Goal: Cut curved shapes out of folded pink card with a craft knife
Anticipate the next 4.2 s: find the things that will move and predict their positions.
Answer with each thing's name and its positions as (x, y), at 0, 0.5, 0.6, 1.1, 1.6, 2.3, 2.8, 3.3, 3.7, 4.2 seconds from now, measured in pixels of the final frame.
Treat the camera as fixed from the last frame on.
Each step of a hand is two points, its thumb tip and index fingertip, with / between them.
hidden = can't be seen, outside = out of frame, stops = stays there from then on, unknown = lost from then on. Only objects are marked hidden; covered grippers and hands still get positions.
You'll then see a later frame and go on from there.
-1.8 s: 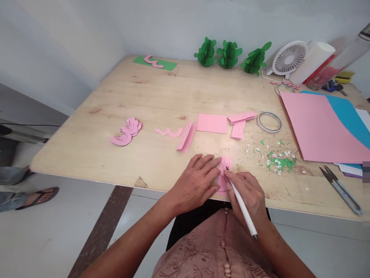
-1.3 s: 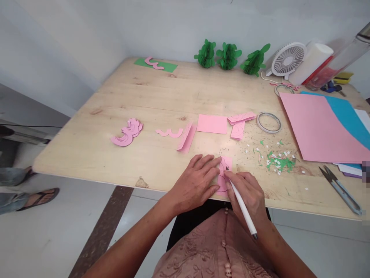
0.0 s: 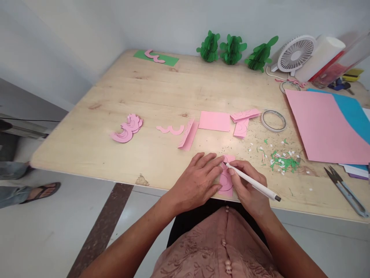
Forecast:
white pen-style craft knife: (252, 181) (249, 181) (249, 181) (248, 183) (248, 183) (249, 184) (248, 183) (248, 187) (249, 189) (250, 192)

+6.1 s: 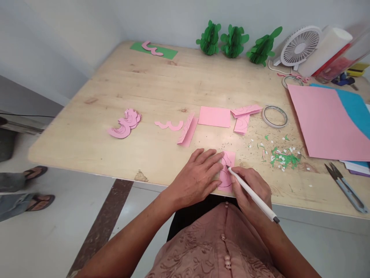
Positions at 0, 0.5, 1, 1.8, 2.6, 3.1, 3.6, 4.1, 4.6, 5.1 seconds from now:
white pen-style craft knife: (253, 194) (256, 186) (255, 180) (255, 174) (254, 175) (255, 174) (255, 176) (257, 178) (259, 176) (260, 176)
right hand: (234, 177)/(230, 173) (234, 173)/(231, 171) (232, 170)/(229, 170) (232, 168)/(228, 168) (232, 168)/(227, 167) (232, 167)/(228, 168) (232, 169)/(228, 169) (234, 170)/(230, 169) stops

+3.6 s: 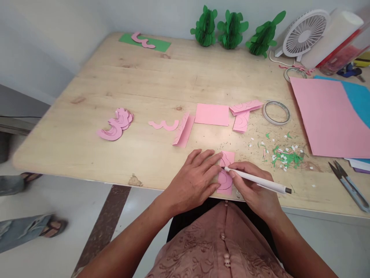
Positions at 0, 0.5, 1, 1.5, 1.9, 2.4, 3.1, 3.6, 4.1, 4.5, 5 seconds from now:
white pen-style craft knife: (256, 179) (258, 181) (261, 180) (262, 179) (260, 181) (262, 181) (253, 211) (251, 213) (257, 200) (256, 197) (253, 197)
right hand: (231, 172)/(227, 172) (233, 172)/(229, 171) (235, 171)/(231, 170) (236, 171)/(231, 170) (235, 170)/(232, 169) (237, 168)/(232, 166) (233, 191)/(226, 181) (233, 192)/(226, 182) (233, 184)/(230, 181) (233, 183)/(229, 182) (231, 181)/(227, 180)

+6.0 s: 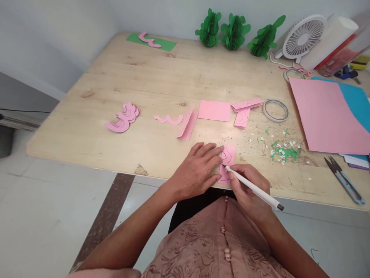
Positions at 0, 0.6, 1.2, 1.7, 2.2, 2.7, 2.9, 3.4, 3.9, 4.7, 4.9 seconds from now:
white pen-style craft knife: (253, 187) (255, 189) (258, 191) (258, 193) (256, 194) stops
right hand: (233, 173)/(230, 172) (235, 174)/(231, 173) (237, 175)/(233, 175) (237, 176)/(233, 175) (236, 177)/(232, 175) (235, 177)/(232, 176) (235, 177)/(232, 176) (235, 178)/(232, 177) (235, 178)/(232, 177) (235, 179)/(233, 179) (236, 180)/(233, 180)

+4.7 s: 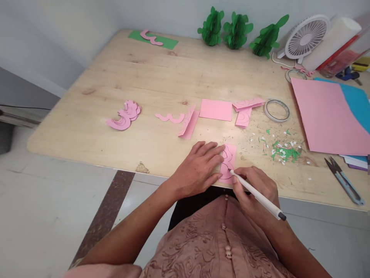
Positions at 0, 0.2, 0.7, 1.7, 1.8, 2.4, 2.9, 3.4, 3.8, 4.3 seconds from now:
white pen-style craft knife: (257, 195) (258, 195) (258, 196) (255, 202) (256, 201) (256, 188) (255, 184) (255, 185) (256, 185) (257, 186)

